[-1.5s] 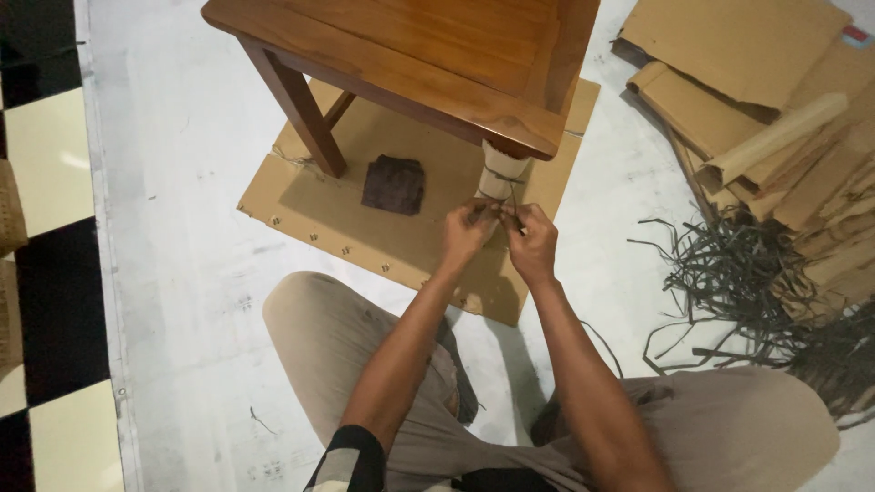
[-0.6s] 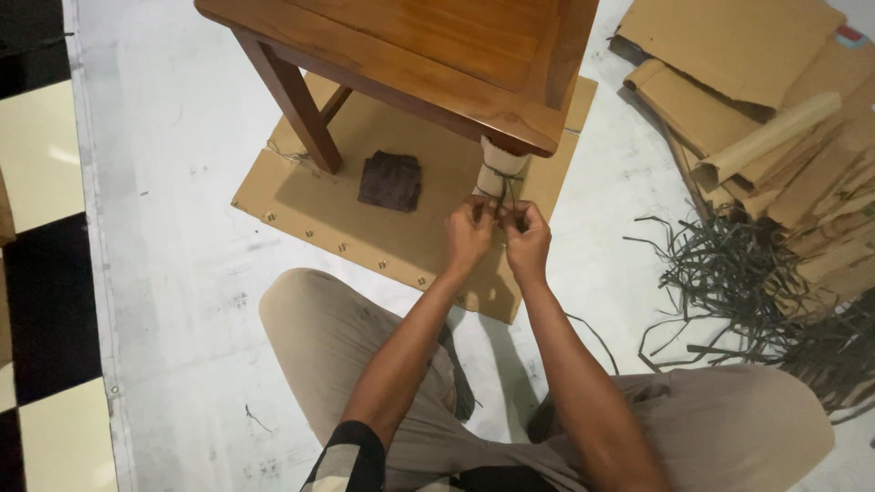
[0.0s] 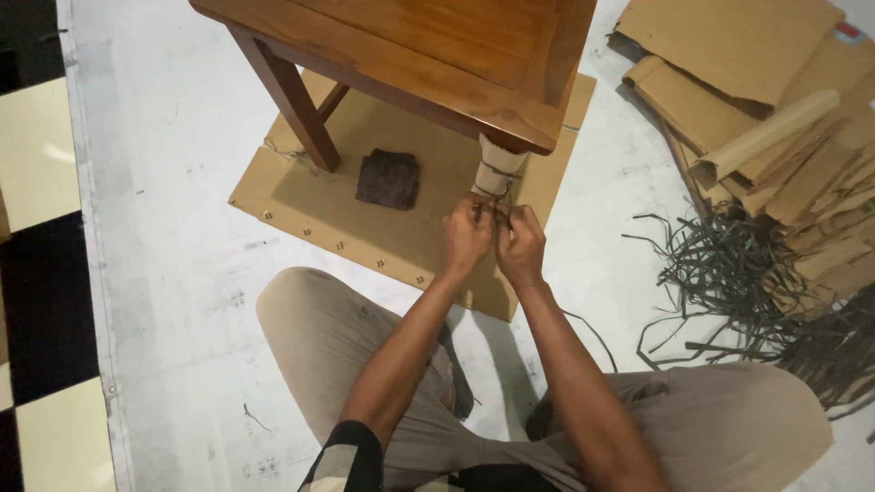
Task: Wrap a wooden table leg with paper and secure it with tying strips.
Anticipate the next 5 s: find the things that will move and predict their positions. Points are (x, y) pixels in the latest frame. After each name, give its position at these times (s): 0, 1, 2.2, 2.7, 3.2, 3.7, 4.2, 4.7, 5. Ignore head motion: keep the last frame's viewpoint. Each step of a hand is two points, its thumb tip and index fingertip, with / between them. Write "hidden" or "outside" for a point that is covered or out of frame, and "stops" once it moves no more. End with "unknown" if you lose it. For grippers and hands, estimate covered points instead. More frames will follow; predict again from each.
dark tying strip: (495, 200) (497, 199) (507, 194) (512, 194) (507, 189) stops
dark tying strip: (596, 335) (596, 335) (596, 335) (596, 335) (596, 335) (599, 312) (602, 293) (552, 261) (517, 258)
left hand: (487, 206)/(486, 208) (478, 210)/(479, 204) (501, 194)/(493, 210) (503, 190)/(499, 202) (535, 255)/(533, 254) (556, 289)/(556, 287) (560, 280)/(559, 277) (544, 247)/(539, 246) (501, 239)/(498, 245)
right hand: (503, 216)/(500, 217) (517, 211)/(515, 207) (532, 202)/(536, 205) (535, 211)/(537, 212) (548, 279)/(549, 273) (601, 333)/(604, 327) (595, 297)/(594, 284) (550, 264)/(551, 258) (523, 266)/(524, 265)

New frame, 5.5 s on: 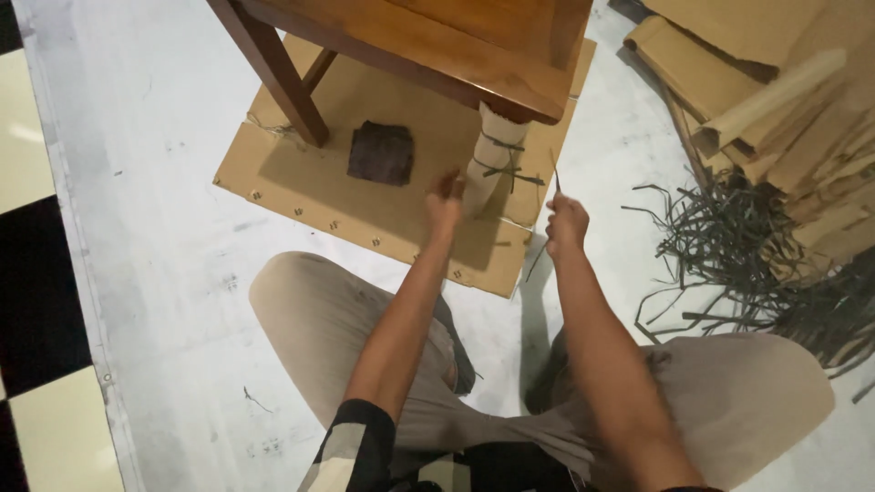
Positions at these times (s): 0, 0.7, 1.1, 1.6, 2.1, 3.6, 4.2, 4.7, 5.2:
dark tying strip: (556, 200) (504, 157) (510, 156) (501, 192) (488, 199) (480, 199) stops
left hand: (461, 175)/(456, 169) (463, 150)/(459, 146) (444, 158)/(448, 163) (454, 191)/(453, 196) (475, 200)/(476, 202) (482, 211)/(482, 202) (468, 200)/(469, 197) (475, 187)/(465, 189) (465, 188)/(476, 188)
right hand: (561, 195)/(556, 200) (498, 166)/(495, 159) (508, 165)/(508, 160) (508, 197)/(508, 197) (500, 204)/(498, 200) (484, 190)/(492, 191) (489, 196)/(483, 192) (487, 196)/(488, 194) (486, 195)/(491, 191)

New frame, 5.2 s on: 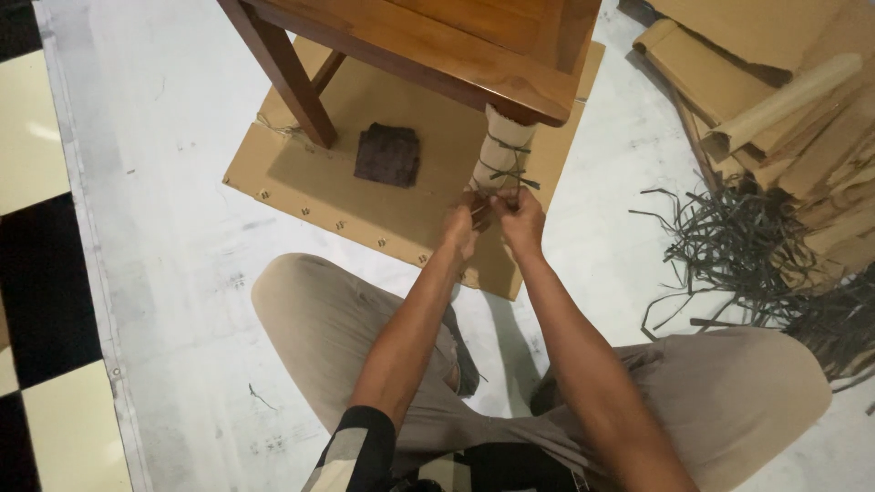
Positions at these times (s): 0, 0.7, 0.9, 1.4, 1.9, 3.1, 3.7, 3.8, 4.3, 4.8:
left hand: (473, 193)/(484, 193) (490, 206)/(485, 196) (481, 207)/(482, 199) (474, 209)/(474, 212) (466, 202)/(463, 184) (482, 205)/(475, 202) (482, 191)/(474, 195) (482, 188)/(480, 193) stops
right hand: (494, 200)/(499, 196) (496, 201)/(493, 197) (498, 207)/(494, 201) (513, 196)/(514, 194) (513, 194)/(512, 193) (490, 199)/(488, 195) stops

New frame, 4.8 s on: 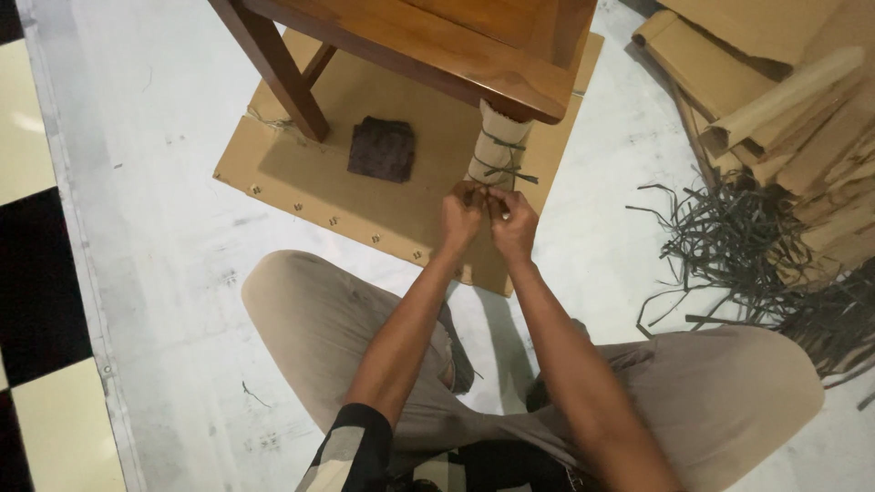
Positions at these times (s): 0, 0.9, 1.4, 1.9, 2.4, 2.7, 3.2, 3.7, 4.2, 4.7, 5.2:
dark tying strip: hidden hidden hidden hidden hidden hidden hidden hidden hidden (686, 213) (668, 205)
left hand: (480, 187)/(483, 190) (478, 197)/(484, 191) (478, 194)/(477, 203) (491, 191)/(490, 195) (491, 186)/(494, 191) (494, 183)/(492, 186) (486, 190)/(483, 188) (515, 218)/(512, 220) (569, 265)/(569, 263) (571, 262)/(571, 262) (572, 257)/(571, 258)
right hand: (489, 197)/(490, 192) (493, 200)/(490, 195) (510, 202)/(509, 201) (505, 203)/(506, 204) (499, 204)/(503, 204) (497, 207)/(500, 206) (509, 234)/(509, 235) (563, 245)/(562, 243) (653, 259)/(669, 261) (679, 228)/(683, 223) (657, 221)/(657, 215)

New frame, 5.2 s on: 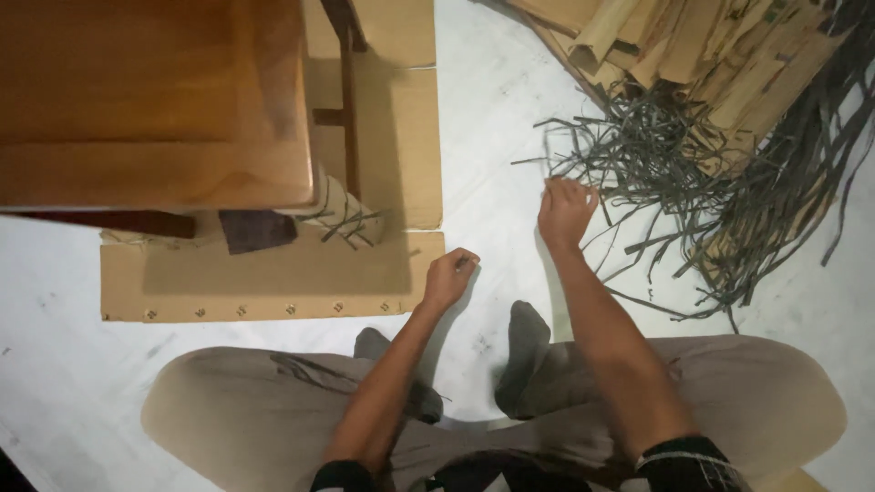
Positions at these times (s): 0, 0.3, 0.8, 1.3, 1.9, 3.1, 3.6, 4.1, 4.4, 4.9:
dark tying strip: (551, 167) (494, 211) (470, 243) (420, 298) (397, 283) (366, 268) (411, 194) (394, 222) (403, 226) (387, 249)
left hand: (475, 264)/(476, 262) (464, 260)/(466, 258) (452, 261)/(452, 261) (396, 256)/(410, 253) (381, 269)/(393, 280) (357, 257)/(359, 267) (308, 228)/(315, 226) (336, 217)/(349, 217) (340, 224)/(348, 225) (364, 265)/(361, 265)
right hand: (548, 188)/(545, 181) (504, 225)/(504, 221) (475, 254)/(476, 251) (425, 314)/(429, 312) (396, 284)/(398, 282) (383, 277)/(378, 265) (419, 199)/(419, 201) (390, 209)/(388, 206) (417, 220)/(409, 208) (415, 251)/(412, 248)

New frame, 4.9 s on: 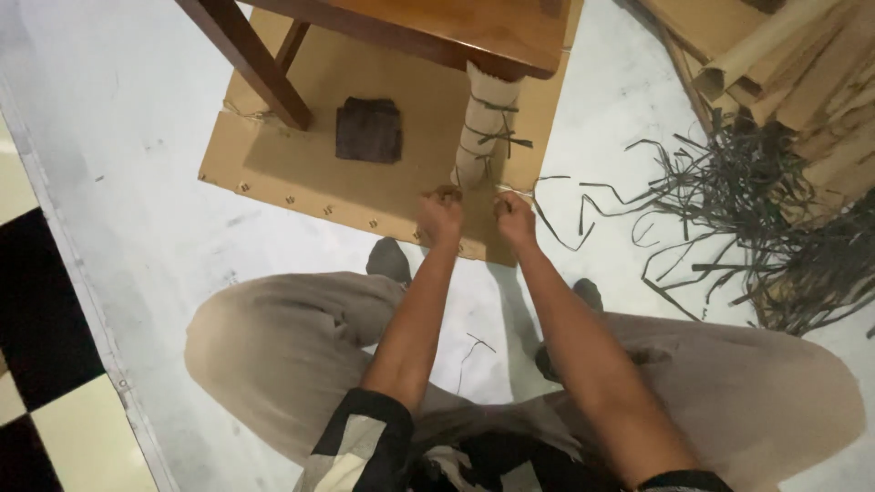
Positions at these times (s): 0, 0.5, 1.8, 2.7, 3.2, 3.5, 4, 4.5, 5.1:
left hand: (454, 196)/(448, 197) (466, 208)/(467, 203) (468, 218)/(465, 204) (459, 197)/(467, 195) (464, 206)/(470, 197) (466, 205)/(468, 205) (465, 211)/(467, 200) (457, 210)/(457, 213) (462, 209)/(465, 201)
right hand: (497, 202)/(493, 200) (479, 222)/(476, 216) (476, 200)/(476, 197) (483, 202)/(483, 204) (479, 208)/(479, 206) (491, 204)/(491, 205) (497, 190)/(506, 183) (497, 184)/(505, 183) (508, 190)/(506, 199)

